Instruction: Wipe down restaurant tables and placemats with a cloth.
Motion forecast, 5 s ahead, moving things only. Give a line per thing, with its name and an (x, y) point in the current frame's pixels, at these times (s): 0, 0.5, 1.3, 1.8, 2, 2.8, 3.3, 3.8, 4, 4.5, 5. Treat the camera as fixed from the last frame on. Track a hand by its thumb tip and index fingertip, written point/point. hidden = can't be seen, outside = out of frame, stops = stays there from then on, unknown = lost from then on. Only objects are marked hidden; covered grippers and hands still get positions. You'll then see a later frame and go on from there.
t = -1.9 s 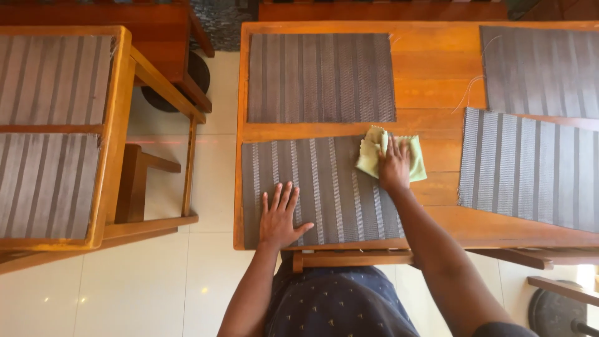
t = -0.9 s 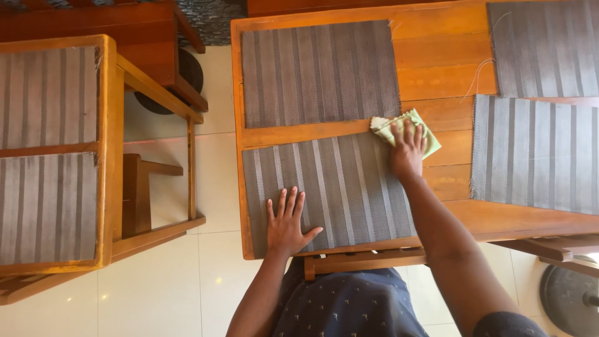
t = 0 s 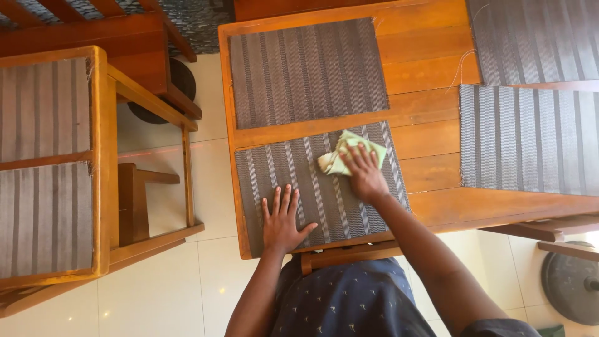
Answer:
light green cloth: (354, 154) (390, 132) (389, 199) (361, 169) (321, 180) (404, 127) (357, 163) (337, 184) (335, 188) (329, 190) (315, 183)
left hand: (316, 224)/(294, 190) (315, 222)/(295, 189) (313, 220)/(292, 188) (312, 220)/(293, 188) (313, 220)/(293, 191) (312, 218)/(295, 188) (316, 206)/(297, 184) (339, 194)/(323, 182) (340, 199)/(331, 186) (320, 194)/(313, 177) (292, 191)/(269, 173)
right hand: (356, 176)/(340, 152) (392, 147)/(388, 126) (398, 217)/(380, 211) (363, 187)/(363, 170) (316, 200)/(308, 183) (391, 137)/(395, 121) (382, 154)/(362, 149) (350, 180)/(330, 178) (346, 184)/(330, 180) (349, 195)/(340, 186) (343, 185)/(351, 170)

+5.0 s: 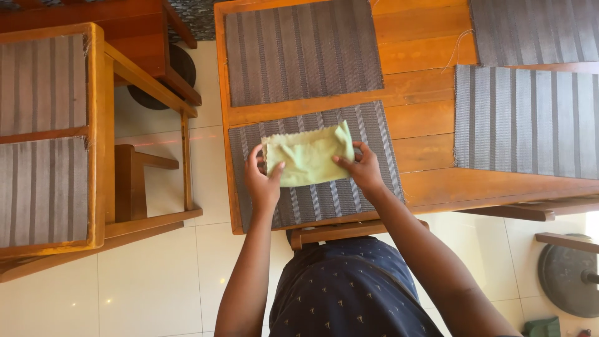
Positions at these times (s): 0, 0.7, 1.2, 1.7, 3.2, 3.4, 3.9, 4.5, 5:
light green cloth: (308, 156) (313, 166) (298, 159) (256, 161) (240, 131) (224, 96) (248, 66) (313, 20) (310, 16)
left hand: (285, 163)/(262, 145) (341, 174)/(330, 152) (321, 161)/(311, 144) (258, 171)/(262, 153) (233, 144)/(228, 134) (223, 109)/(227, 97) (217, 68)/(232, 43) (318, 43)/(314, 23) (331, 18)/outside
right hand: (336, 159)/(345, 146) (362, 151)/(375, 128) (363, 156)/(364, 136) (355, 163)/(366, 134) (355, 150)/(364, 129) (340, 112)/(353, 88) (317, 96)/(319, 71) (320, 82)/(319, 57) (349, 32)/(357, 5)

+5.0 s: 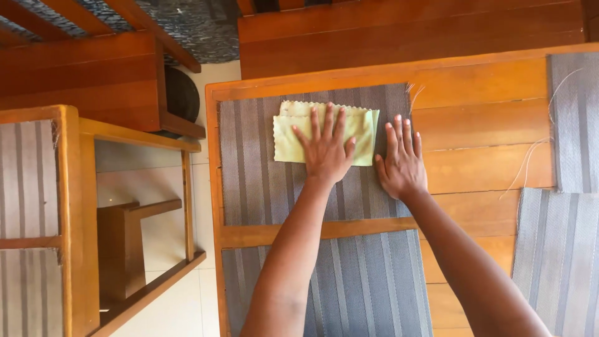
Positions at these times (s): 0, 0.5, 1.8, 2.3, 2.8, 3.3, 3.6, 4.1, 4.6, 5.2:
light green cloth: (325, 133) (305, 128) (363, 114) (296, 105) (231, 118) (321, 156) (302, 132) (321, 167) (235, 174) (307, 193)
left hand: (353, 138)/(341, 109) (331, 128)/(318, 100) (382, 128)/(383, 105) (319, 114)/(300, 92) (240, 128)/(232, 112) (323, 165)/(324, 149) (298, 164)/(293, 146) (346, 189)/(321, 157) (246, 196)/(230, 178) (307, 201)/(297, 176)
right hand: (377, 158)/(390, 125) (372, 155)/(380, 125) (377, 170)/(380, 147) (378, 171)/(378, 143) (377, 170)/(375, 143) (375, 169)/(376, 143) (378, 168)/(377, 140) stops

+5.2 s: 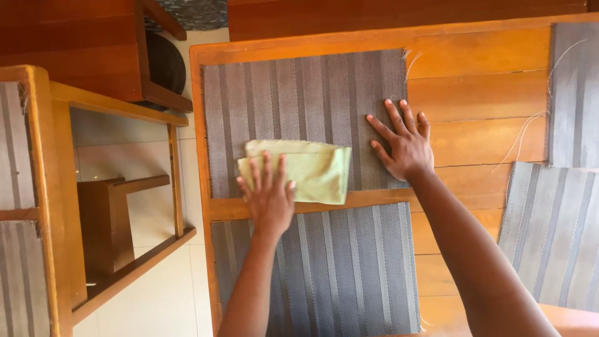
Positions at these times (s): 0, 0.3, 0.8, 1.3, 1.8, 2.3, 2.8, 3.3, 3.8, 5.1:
light green cloth: (296, 171) (229, 165) (226, 167) (254, 162) (137, 189) (304, 160) (244, 160) (197, 157) (339, 149) (371, 134)
left hand: (296, 180)/(284, 153) (225, 173)/(212, 152) (253, 169)/(242, 144) (287, 160)/(273, 140) (125, 215)/(149, 203) (341, 167)/(326, 135) (268, 157)/(258, 133) (186, 159)/(188, 149) (330, 176)/(310, 149) (308, 159)/(282, 131)
right hand: (372, 141)/(369, 115) (372, 140)/(369, 114) (372, 140)/(370, 114) (373, 138)/(371, 112) (374, 138)/(372, 112) (374, 138)/(372, 112) (373, 140)/(371, 114) (372, 140)/(370, 115) (386, 136)/(385, 110) (345, 125)/(346, 94)

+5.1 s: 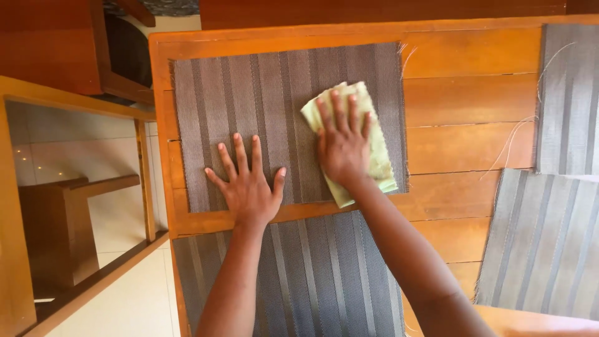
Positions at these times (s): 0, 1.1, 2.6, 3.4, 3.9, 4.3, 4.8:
light green cloth: (350, 140) (278, 114) (292, 161) (423, 84) (256, 101) (312, 64) (471, 109)
right hand: (322, 131)/(323, 97) (257, 119)/(256, 81) (270, 153)/(275, 118) (434, 62)/(445, 41) (225, 102)/(212, 69) (294, 58)/(292, 21) (492, 85)/(497, 70)

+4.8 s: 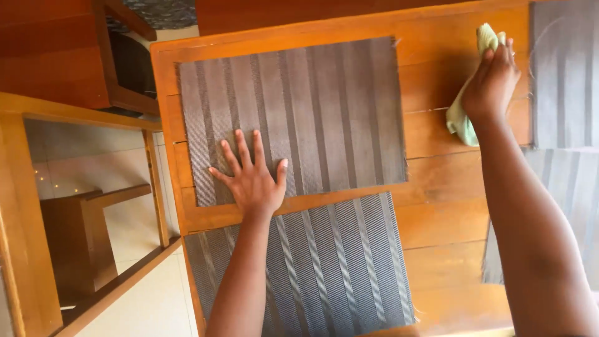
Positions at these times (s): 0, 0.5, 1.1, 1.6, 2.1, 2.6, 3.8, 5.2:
light green cloth: (474, 86) (435, 302) (439, 327) outside outside outside outside outside
gray striped placemat: (299, 276) (299, 276) (311, 296) (318, 299) (318, 299) (319, 298) (324, 316) (332, 308)
left hand: (283, 160)/(254, 132) (285, 166)/(250, 136) (274, 331)/(248, 297) (274, 334)/(250, 304) (274, 336)/(248, 307) (277, 331)/(253, 301) outside (418, 310)/(392, 281)
right hand: (493, 59)/(496, 44) (392, 289)/(408, 282) (372, 295)/(386, 272) (378, 303)/(393, 282) (381, 304)/(396, 280) (386, 308)/(401, 285) outside outside

